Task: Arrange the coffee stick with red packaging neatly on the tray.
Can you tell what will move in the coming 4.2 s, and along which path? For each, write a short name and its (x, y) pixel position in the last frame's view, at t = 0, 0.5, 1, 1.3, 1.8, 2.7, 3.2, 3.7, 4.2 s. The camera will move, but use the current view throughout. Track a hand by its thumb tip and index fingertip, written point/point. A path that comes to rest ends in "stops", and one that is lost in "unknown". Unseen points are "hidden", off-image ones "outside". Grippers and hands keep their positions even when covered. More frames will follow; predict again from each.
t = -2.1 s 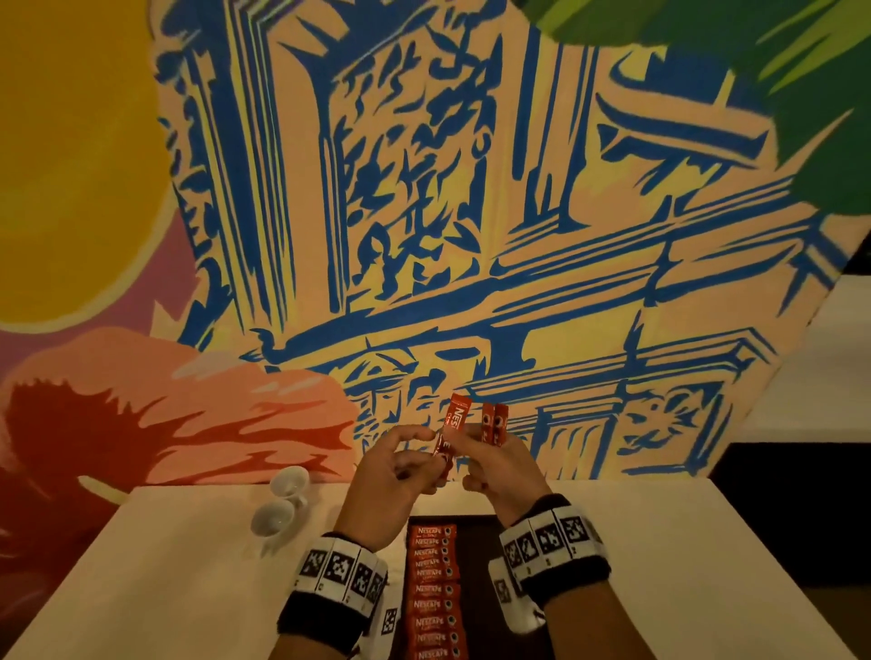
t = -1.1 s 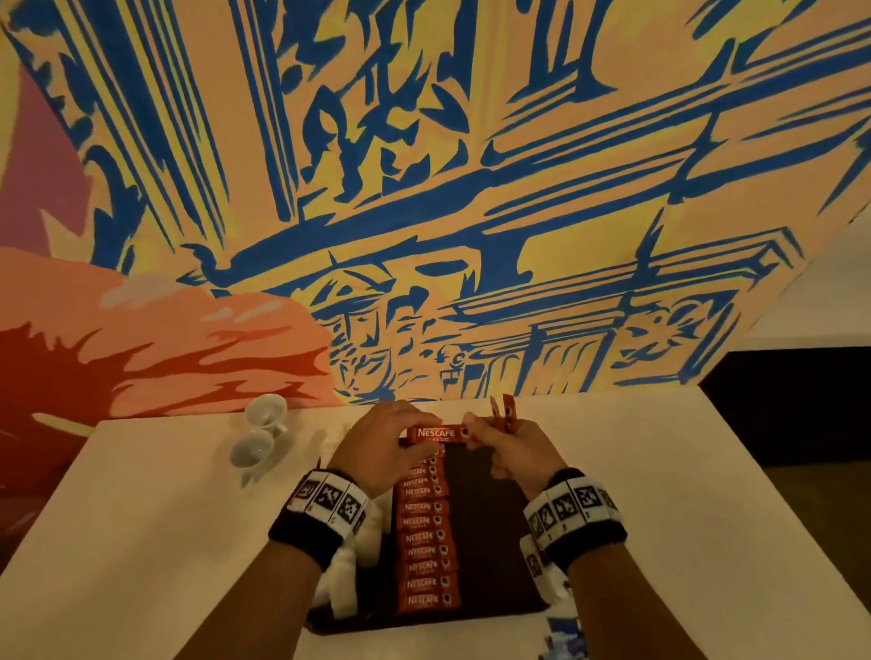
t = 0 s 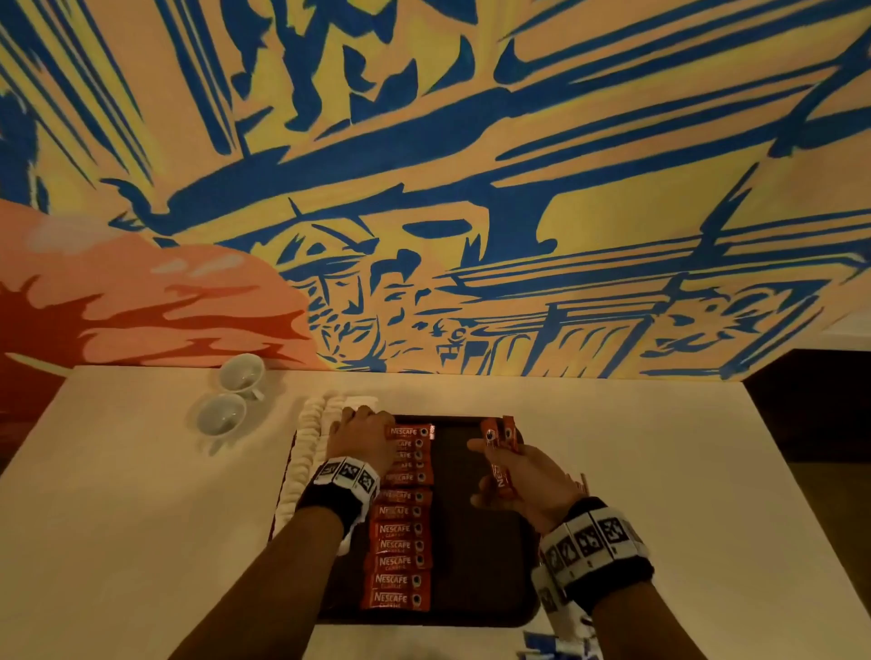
red Nescafe coffee stick: (494, 450) (390, 489) (340, 541) (380, 498) (375, 505) (378, 442) (405, 462) (408, 462) (401, 464)
red Nescafe coffee stick: (512, 438) (451, 480) (395, 526) (421, 527) (457, 538) (447, 476) (411, 480) stops
left hand: (395, 435)/(393, 418) (366, 478)/(372, 468) (342, 505)/(347, 507) (332, 518)/(347, 514) (347, 517)/(367, 503) (362, 447)/(371, 442) (384, 449)/(395, 452) (390, 451)/(400, 448) (403, 517)/(406, 511)
right hand: (484, 450)/(471, 446) (392, 517)/(383, 505) (317, 590)/(334, 580) (325, 557)/(342, 537) (458, 480)/(406, 516) (458, 464)/(450, 468) (431, 486)/(428, 477) (428, 481)/(434, 468) (561, 549)/(556, 531)

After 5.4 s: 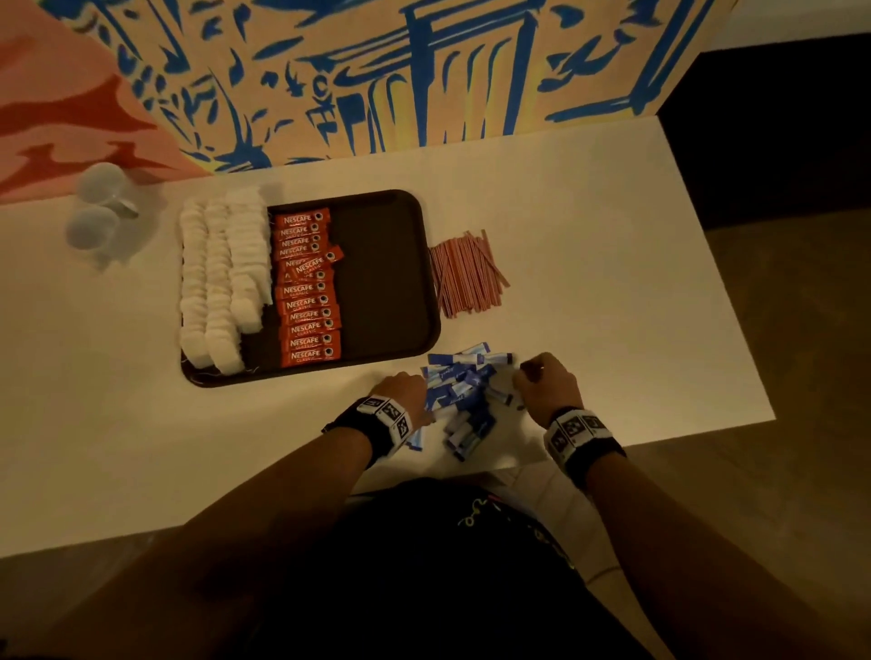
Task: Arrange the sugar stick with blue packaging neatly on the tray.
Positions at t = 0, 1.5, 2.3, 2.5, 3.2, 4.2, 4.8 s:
bunch of blue sugar sticks: (463, 384) (410, 339) (285, 249) (269, 255) (219, 259) (226, 174) (277, 193)
blue and white sugar stick: hidden hidden hidden hidden hidden outside (54, 236)
left hand: (435, 416)/(414, 397) (394, 352)/(392, 352) (270, 232)/(264, 234) (247, 250)/(239, 240) (218, 269)/(197, 264) (90, 215)/(84, 194) (144, 239)/(142, 216)
right hand: (517, 373)/(526, 374) (424, 340)/(428, 358) (271, 213)/(258, 216) (249, 231)/(238, 232) (209, 226)/(199, 258) (167, 164)/(188, 210) (221, 217)/(229, 215)

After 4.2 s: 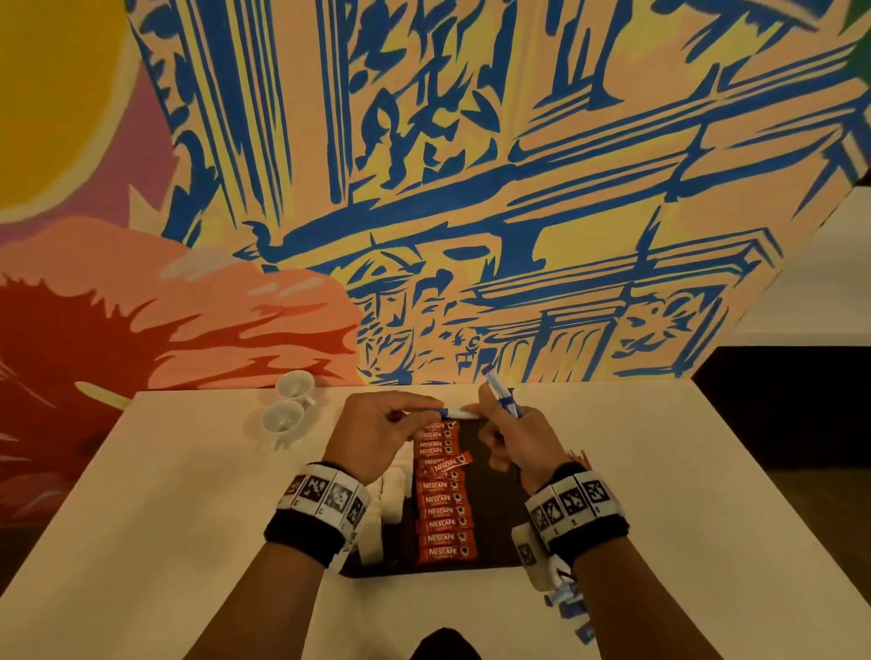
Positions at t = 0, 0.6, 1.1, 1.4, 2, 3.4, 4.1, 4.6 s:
bunch of blue sugar sticks: (504, 399) (531, 412) (564, 427) (592, 452) (596, 448) (537, 359) (513, 361) (513, 370)
blue and white sugar stick: (455, 414) (468, 427) (508, 451) (493, 521) (499, 553) stops
blue and white sugar stick: hidden hidden hidden hidden hidden (492, 356) (446, 368) (475, 388)
left hand: (434, 414)/(440, 403) (447, 432)/(453, 418) (509, 453)/(512, 442) (495, 515)/(494, 510) (495, 539)/(499, 542) (456, 350)/(463, 348) (418, 378)/(427, 364) (464, 394)/(466, 375)
right hand: (479, 390)/(469, 417) (495, 424)/(495, 422) (534, 430)/(535, 442) (564, 446)/(577, 478) (569, 452)/(595, 471) (512, 342)/(503, 371) (469, 366)/(468, 362) (478, 370)/(477, 373)

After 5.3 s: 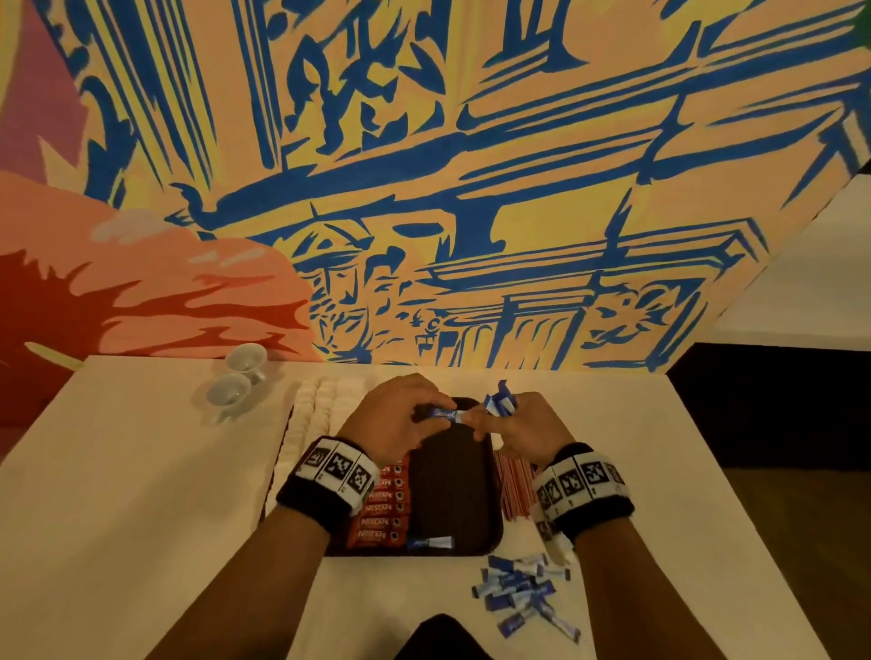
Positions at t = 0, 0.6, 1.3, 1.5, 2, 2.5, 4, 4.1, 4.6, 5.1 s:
bunch of blue sugar sticks: (501, 403) (550, 439) (552, 437) (534, 426) (484, 394) (455, 387) (502, 394) (503, 397) (534, 456) (535, 446)
blue and white sugar stick: (448, 415) (437, 523) (436, 534) stops
blue and white sugar stick: hidden hidden hidden hidden (480, 388) (413, 363) (440, 400) (443, 402) (432, 496) (440, 513)
left hand: (447, 420)/(455, 403) (432, 517)/(431, 511) (434, 510)/(435, 503) (443, 467)/(443, 456) (487, 408)/(474, 399) (404, 384)/(399, 384) (440, 407)/(444, 383) (443, 407)/(447, 391) (428, 490)/(430, 486) (435, 507)/(437, 502)
right hand: (465, 410)/(474, 428) (522, 414)/(525, 452) (526, 407)/(518, 440) (538, 377)/(503, 419) (490, 344)/(473, 371) (477, 334)/(453, 363) (461, 388)/(470, 396) (465, 393)/(469, 401) (528, 414)/(523, 457) (536, 407)/(532, 446)

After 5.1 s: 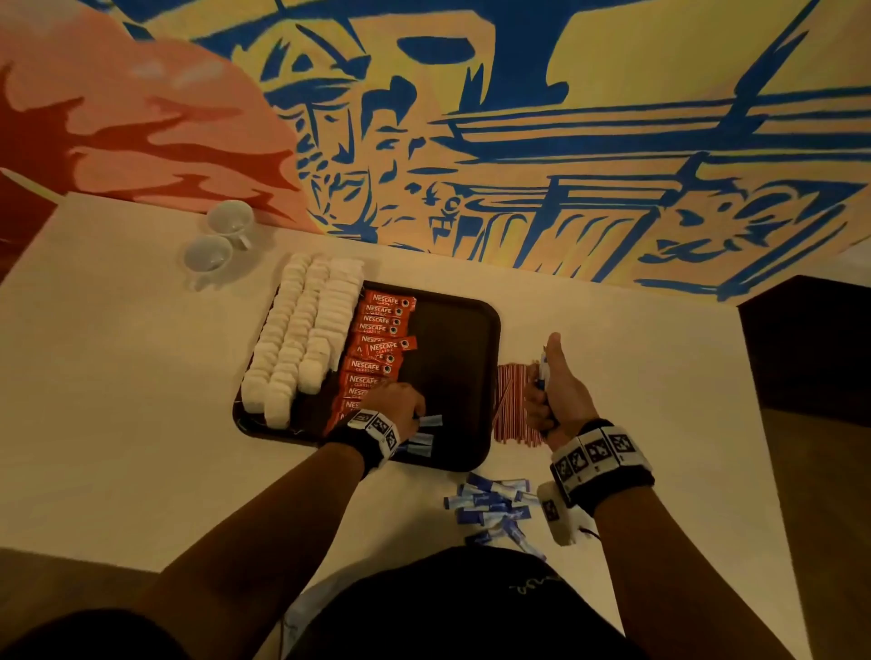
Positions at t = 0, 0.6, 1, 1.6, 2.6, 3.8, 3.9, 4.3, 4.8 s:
bunch of blue sugar sticks: (542, 380) (515, 366) (438, 296) (318, 188) (308, 289) (511, 385) (519, 382) (533, 378) (519, 384)
blue and white sugar stick: hidden hidden hidden hidden (250, 311) (413, 394) (419, 405) (426, 416) (422, 416)
left hand: (418, 415)/(422, 409) (400, 360)/(406, 351) (378, 247)/(387, 242) (316, 236)/(299, 208) (238, 304)/(253, 319) (402, 393)/(405, 385) (409, 402)/(412, 396) (420, 411)/(425, 396) (415, 403)/(422, 393)
right hand: (555, 334)/(538, 379) (502, 334)/(496, 356) (435, 240)/(402, 263) (323, 91)/(291, 164) (251, 277)/(249, 295) (508, 361)/(501, 390) (509, 366)/(510, 392) (499, 373)/(502, 392) (487, 390)/(480, 389)

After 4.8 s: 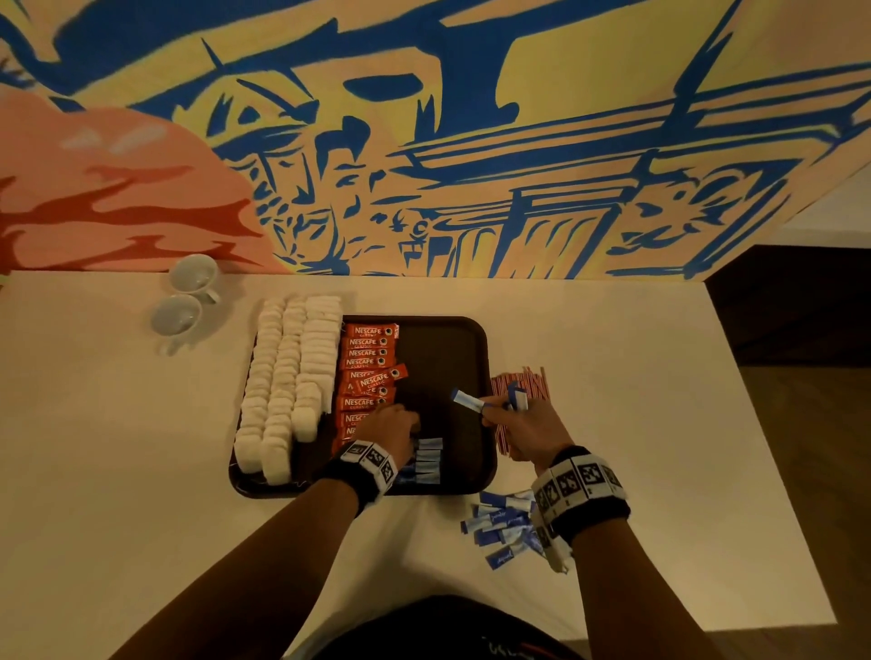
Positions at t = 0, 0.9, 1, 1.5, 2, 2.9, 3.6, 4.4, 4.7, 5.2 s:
bunch of blue sugar sticks: (517, 399) (484, 394) (482, 390) (465, 400) (418, 424) (515, 405) (527, 417) (483, 371) (433, 298) (344, 310)
blue and white sugar stick: (474, 403) (436, 405) (435, 402) (408, 404) (341, 445) (402, 410) (425, 427) (420, 437) stops
left hand: (416, 433)/(421, 421) (429, 393)/(440, 369) (427, 386)/(433, 356) (387, 417)/(385, 407) (311, 431)/(322, 413) (389, 411)/(398, 394) (415, 424)/(417, 413) (398, 366)/(402, 361) (357, 282)/(365, 273) (259, 264)/(276, 260)
right hand: (486, 410)/(479, 410) (443, 415)/(443, 413) (436, 410)/(442, 412) (413, 392)/(405, 412) (365, 444)/(363, 423) (481, 387)/(479, 422) (521, 391)/(505, 413) (477, 351)/(452, 359) (408, 292)/(389, 306) (310, 228)/(300, 280)

